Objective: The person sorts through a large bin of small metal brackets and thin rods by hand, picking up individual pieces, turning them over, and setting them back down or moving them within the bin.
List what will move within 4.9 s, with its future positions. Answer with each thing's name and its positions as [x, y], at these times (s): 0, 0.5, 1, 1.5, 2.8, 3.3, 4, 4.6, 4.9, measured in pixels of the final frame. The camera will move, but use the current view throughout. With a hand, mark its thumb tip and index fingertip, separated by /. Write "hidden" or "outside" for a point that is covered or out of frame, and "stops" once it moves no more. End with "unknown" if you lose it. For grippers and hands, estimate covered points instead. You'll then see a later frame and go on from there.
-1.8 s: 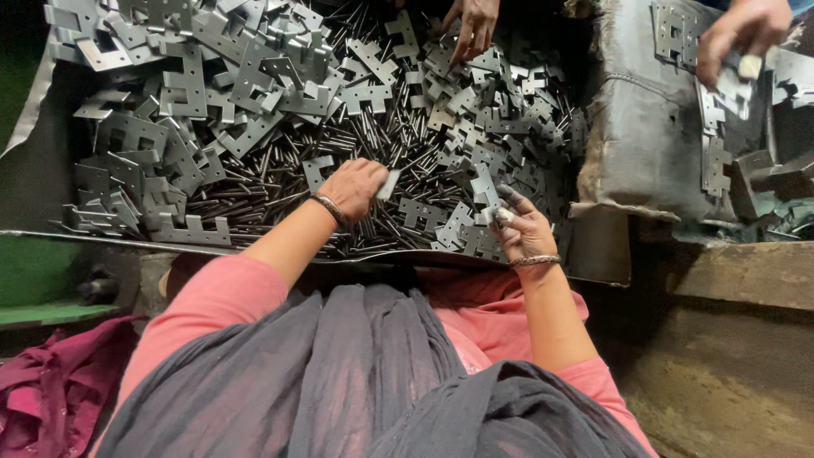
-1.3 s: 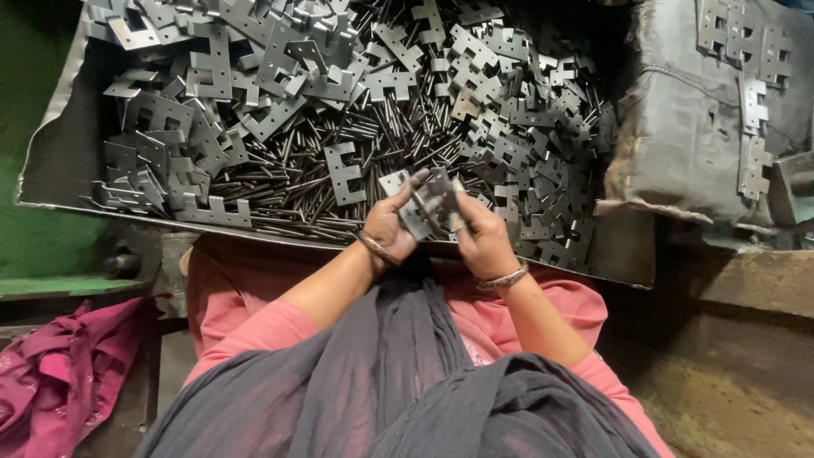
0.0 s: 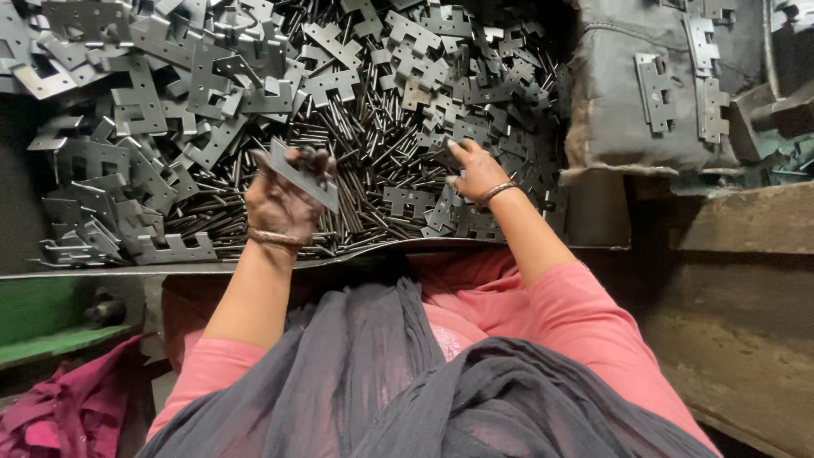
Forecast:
bent metal hinge leaf: [299, 176] [324, 171] [286, 153] [301, 166] [736, 58] [685, 75] stops
flat notched hinge leaf: [453, 155] [455, 156] [530, 146] [485, 162] hidden [689, 84] stops
bent metal hinge leaf: [174, 249] [174, 249] [174, 249] [174, 249] [204, 239] [197, 222] [287, 135] [295, 144] [312, 204]
flat notched hinge leaf: [408, 202] [408, 202] [408, 202] [408, 202] [408, 202] [408, 202] [411, 199] [436, 175] [392, 171]
left hand: [281, 159]/[304, 164] [331, 181]/[312, 171] [299, 161]/[284, 151] [294, 184]/[289, 173] [212, 230]/[175, 233] [219, 222]/[187, 218] [300, 136]/[295, 124] [318, 148]/[314, 142] [323, 184]/[336, 168]
right hand: [451, 178]/[451, 138] [458, 161]/[453, 150] [542, 126]/[528, 116] [482, 170]/[479, 146] [706, 61]/[742, 11] [457, 166]/[451, 140] [424, 207]/[413, 183] [444, 179]/[443, 147] [431, 192]/[407, 192]

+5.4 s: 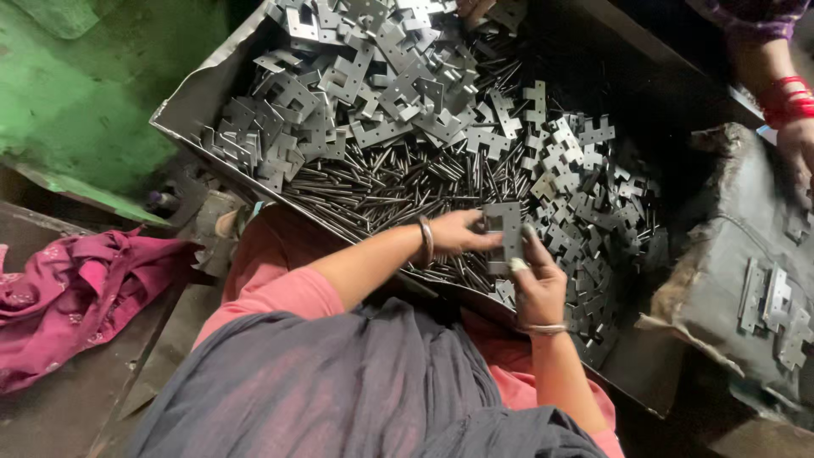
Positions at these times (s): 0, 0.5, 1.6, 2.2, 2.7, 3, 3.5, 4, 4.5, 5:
bent metal hinge leaf: [499, 235] [567, 256] [791, 272] outside outside outside hidden hidden hidden hidden
flat notched hinge leaf: [511, 234] [574, 262] hidden outside outside outside hidden hidden hidden hidden
bent metal hinge leaf: hidden [380, 126] [414, 192] [461, 204] [456, 206] [467, 213] [476, 229] [523, 230] [568, 247] [599, 252]
flat notched hinge leaf: hidden hidden hidden [543, 297] [523, 233] [575, 238] [564, 239] [535, 231] [581, 248] [612, 256]
left hand: [503, 238]/[493, 213] [377, 147]/[350, 129] [401, 204]/[415, 179] [442, 209]/[438, 195] [438, 218]/[431, 200] [436, 220]/[443, 204] [479, 220]/[497, 215] [483, 196]/[464, 185] [401, 127]/[416, 96] [396, 127]/[403, 111]
right hand: [509, 263]/[521, 228] [586, 277]/[587, 248] [783, 284]/[793, 263] [541, 311]/[536, 292] [510, 239]/[517, 230] [568, 235]/[570, 232] [555, 261]/[546, 254] [537, 253]/[542, 225] [579, 273]/[578, 248] [601, 278]/[602, 253]

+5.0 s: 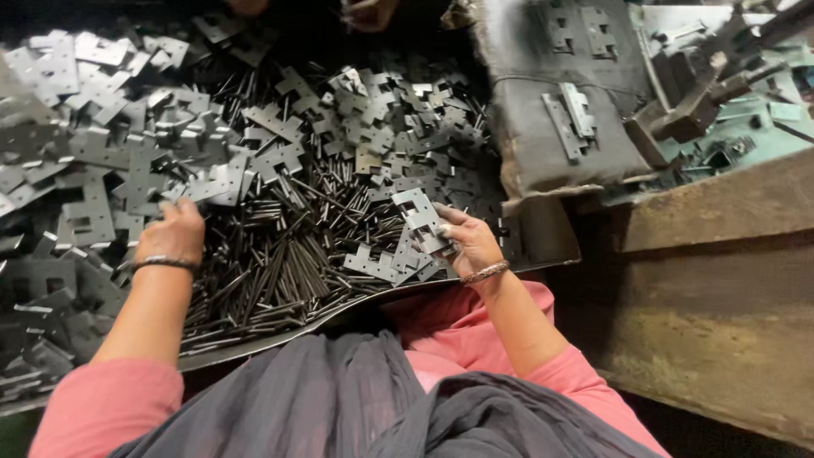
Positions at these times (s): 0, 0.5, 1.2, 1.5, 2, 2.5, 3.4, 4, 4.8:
bent metal hinge leaf: [417, 220] [616, 102] [575, 120] [575, 120] [575, 120] hidden hidden hidden hidden
flat notched hinge leaf: [429, 216] [495, 175] [583, 119] [583, 119] [583, 119] hidden hidden hidden hidden
bent metal hinge leaf: [184, 204] [260, 286] [301, 282] [257, 253] [246, 245] [231, 257] [239, 285] [278, 265] [415, 196]
flat notched hinge leaf: hidden hidden hidden [353, 253] [378, 251] [396, 213] [271, 288] [296, 267] [425, 196]
bent metal hinge leaf: hidden hidden hidden [273, 282] [277, 276] [273, 274] [253, 312] [281, 284] [215, 292]
left hand: [183, 226]/[177, 206] [244, 300]/[231, 268] [299, 262]/[294, 247] [249, 263]/[239, 257] [260, 270]/[248, 243] [259, 273]/[259, 251] [244, 286]/[259, 234] [231, 245]/[278, 232] [213, 272]/[224, 260]
right hand: [446, 227]/[435, 204] [611, 120]/[629, 89] [316, 252]/[297, 205] [366, 264]/[360, 232] [385, 269]/[371, 229] [394, 225]/[381, 201] [341, 196]/[342, 179] [328, 278]/[305, 252] [432, 212]/[424, 181]

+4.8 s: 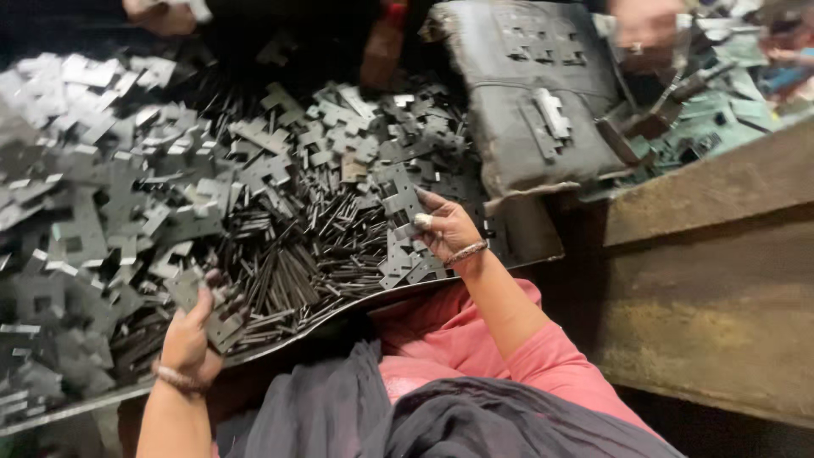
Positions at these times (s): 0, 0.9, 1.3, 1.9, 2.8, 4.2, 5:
bent metal hinge leaf: [402, 204] [547, 94] [562, 107] hidden hidden hidden hidden
flat notched hinge leaf: [412, 204] [524, 134] [570, 105] hidden hidden hidden hidden
bent metal hinge leaf: [206, 305] [178, 326] [230, 287] [210, 284] [222, 282] [538, 119] [537, 113]
flat notched hinge leaf: hidden hidden [399, 235] [394, 200] [315, 228] [549, 124] [548, 112]
bent metal hinge leaf: hidden hidden hidden hidden hidden [256, 275] [178, 274]
left hand: [204, 286]/[215, 273] [199, 321]/[175, 294] [274, 300]/[216, 264] [260, 293]/[203, 266] [262, 281]/[234, 267] [249, 295]/[235, 280] [174, 261]/[191, 257]
right hand: [420, 218]/[411, 189] [551, 108]/[548, 94] [408, 245]/[391, 230] [400, 186]/[391, 181] [320, 245]/[310, 227] [503, 136]/[497, 101] [418, 211]/[411, 199]

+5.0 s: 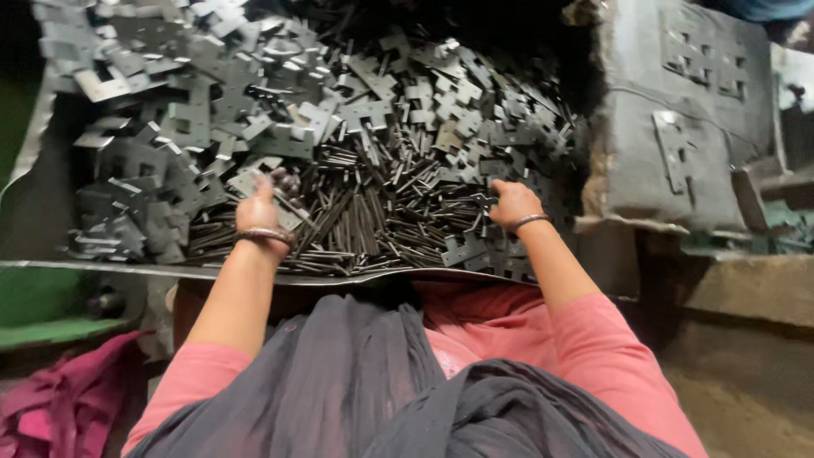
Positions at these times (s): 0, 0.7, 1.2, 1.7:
bent metal hinge leaf: [265, 188] [364, 214] [413, 205] [734, 135]
flat notched hinge leaf: [488, 197] [378, 210] [423, 206] [747, 137]
left hand: [265, 175]/[279, 177] [337, 181]/[376, 185] [423, 199]/[421, 176] [314, 178]/[284, 135]
right hand: [497, 207]/[494, 193] [383, 255]/[373, 214] [418, 230]/[424, 186] [719, 169]/[757, 134]

